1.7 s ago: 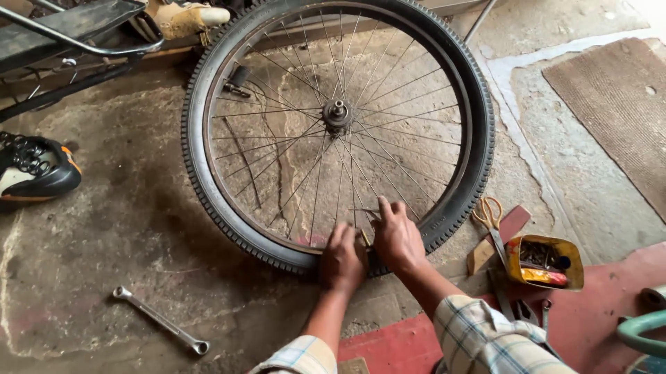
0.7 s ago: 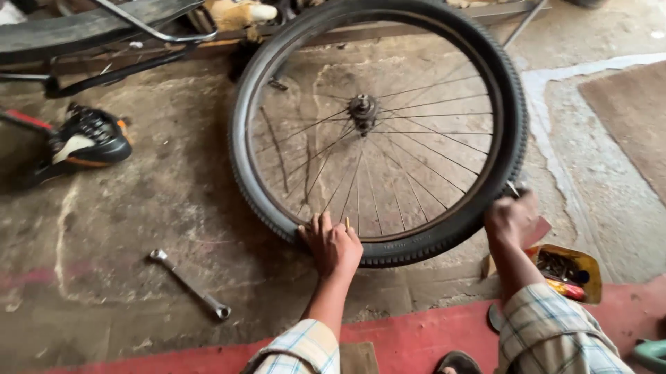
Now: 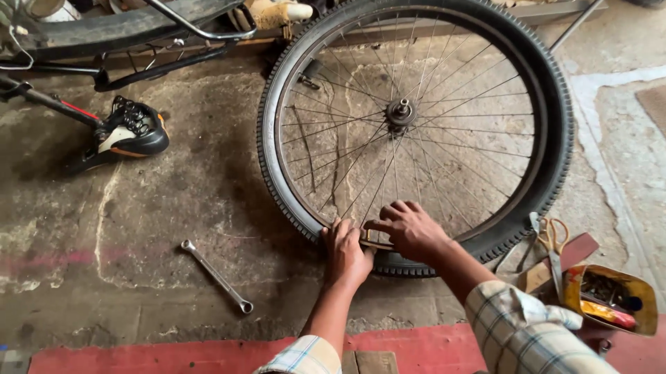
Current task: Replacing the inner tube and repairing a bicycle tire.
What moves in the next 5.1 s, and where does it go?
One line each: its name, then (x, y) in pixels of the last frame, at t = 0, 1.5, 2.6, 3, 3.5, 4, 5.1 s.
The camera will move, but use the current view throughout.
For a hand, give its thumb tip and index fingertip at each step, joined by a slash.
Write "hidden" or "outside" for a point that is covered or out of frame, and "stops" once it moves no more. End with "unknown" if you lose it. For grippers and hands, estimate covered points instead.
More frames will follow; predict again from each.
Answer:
left hand: (370, 247)/(359, 228) (368, 241)/(362, 236) (368, 236)/(357, 223) (362, 242)/(358, 236) (371, 247)/(359, 215) (372, 267)/(363, 225) (373, 268)/(362, 230)
right hand: (387, 238)/(365, 223) (378, 232)/(365, 219) (379, 232)/(366, 219) (378, 232)/(366, 219) (390, 229)/(389, 212) (377, 253)/(376, 234) (370, 257)/(368, 235)

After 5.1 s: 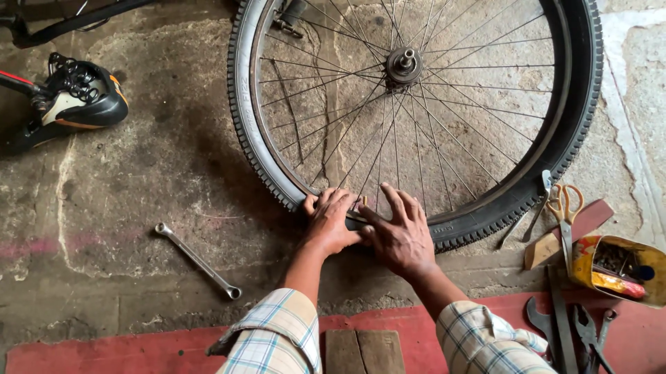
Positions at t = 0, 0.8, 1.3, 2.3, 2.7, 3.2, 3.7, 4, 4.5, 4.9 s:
left hand: (367, 239)/(355, 198) (365, 237)/(357, 198) (368, 240)/(357, 179) (370, 238)/(355, 193) (370, 239)/(355, 194) (367, 236)/(356, 195) (366, 236)/(357, 200) (367, 235)/(356, 203) (366, 234)/(356, 190) (365, 236)/(355, 195)

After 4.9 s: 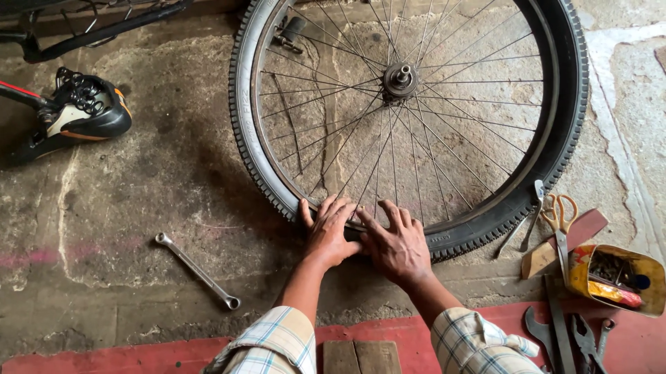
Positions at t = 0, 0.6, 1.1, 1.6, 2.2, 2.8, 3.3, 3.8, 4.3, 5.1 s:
right hand: (364, 236)/(362, 210) (367, 228)/(380, 205) (367, 213)/(405, 172) (367, 209)/(397, 171) (369, 205)/(390, 184) (371, 208)/(389, 181) (371, 208)/(392, 176) (363, 208)/(393, 178) (368, 207)/(391, 179) (363, 207)/(388, 183)

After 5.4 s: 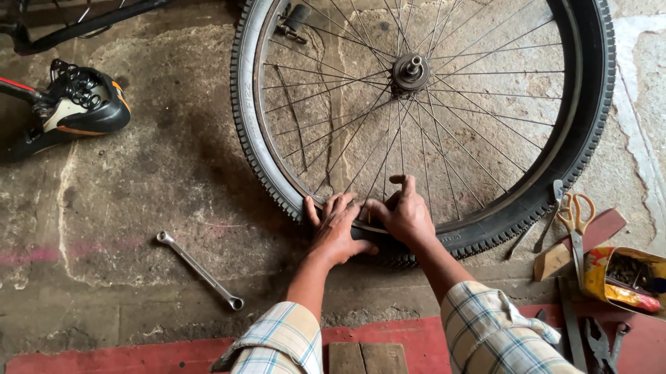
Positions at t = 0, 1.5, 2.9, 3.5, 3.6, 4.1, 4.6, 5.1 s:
bicycle wheel with black tire: (414, 78) (416, 77) (407, 82) (410, 72) (406, 79) (415, 64) (407, 64) (406, 66)
metal tire lever: (553, 215) (553, 215) (523, 150) (566, 257) (496, 265) (427, 250) (416, 249) (425, 227)
left hand: (374, 253)/(360, 205) (375, 253)/(361, 195) (355, 225)/(343, 210) (403, 204)/(379, 212) (397, 204)/(381, 209) (391, 199)/(375, 189) (386, 198)/(377, 193) (388, 207)/(379, 197)
right hand: (373, 203)/(396, 179) (377, 199)/(378, 182) (517, 164)/(514, 152) (526, 231)/(531, 222) (495, 258)/(494, 252) (434, 281)/(438, 271) (422, 279)/(422, 272) (431, 223)/(433, 219)

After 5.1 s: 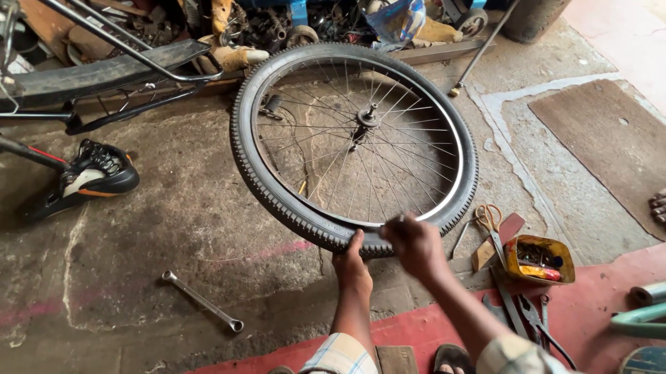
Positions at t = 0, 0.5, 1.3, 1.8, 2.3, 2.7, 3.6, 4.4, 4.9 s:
bicycle wheel with black tire: (358, 135) (358, 136) (359, 141) (363, 132) (346, 138) (362, 128) (361, 133) (359, 152) (361, 149)
metal tire lever: (379, 230) (364, 224) (360, 201) (363, 199) (342, 196) (352, 188) (351, 191) (339, 201) (339, 201)
metal tire lever: (459, 239) (459, 239) (459, 239) (459, 239) (459, 239) (482, 230) hidden (404, 262) (388, 257)
left hand: (357, 232)/(350, 228) (353, 234)/(347, 228) (354, 219)/(324, 241) (357, 212)/(324, 238) (329, 218)/(299, 240) (342, 214)/(306, 234) (328, 207)/(303, 204) (369, 249)/(350, 249) (366, 244)/(338, 246)
right hand: (385, 231)/(385, 229) (366, 229)/(365, 225) (359, 182)/(368, 198) (364, 177)/(367, 194) (482, 225)/(488, 224) (464, 248)/(469, 247) (462, 76)/(448, 76) (424, 268)/(407, 254) (407, 262)/(391, 252)

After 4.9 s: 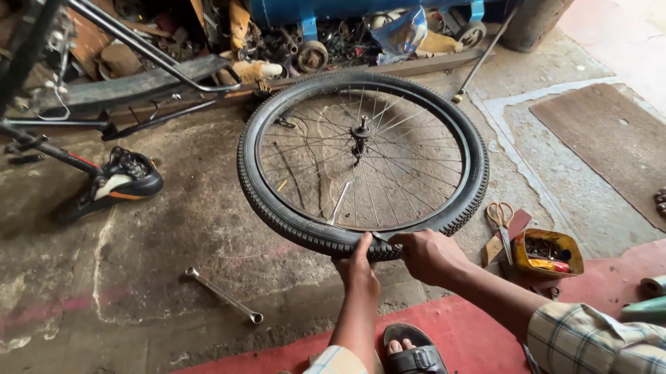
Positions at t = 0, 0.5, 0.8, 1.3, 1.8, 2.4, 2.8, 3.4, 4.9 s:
metal tire lever: (385, 240) (380, 238) (391, 219) (388, 219) (369, 220) (377, 247) (373, 236) (384, 218) (380, 230)
left hand: (368, 236)/(343, 241) (368, 242)/(347, 232) (372, 240)/(341, 237) (356, 227)/(328, 232) (343, 230)/(313, 235) (348, 238)/(328, 241) (358, 242)/(333, 237) (358, 238)/(330, 250) (344, 233)/(314, 233)
right hand: (405, 250)/(390, 242) (400, 255)/(387, 248) (373, 190)/(383, 190) (386, 183)/(391, 189) (384, 218)/(376, 217) (395, 252)/(377, 244) (387, 249)/(381, 246) (372, 172)/(386, 184) (408, 257)/(392, 235)

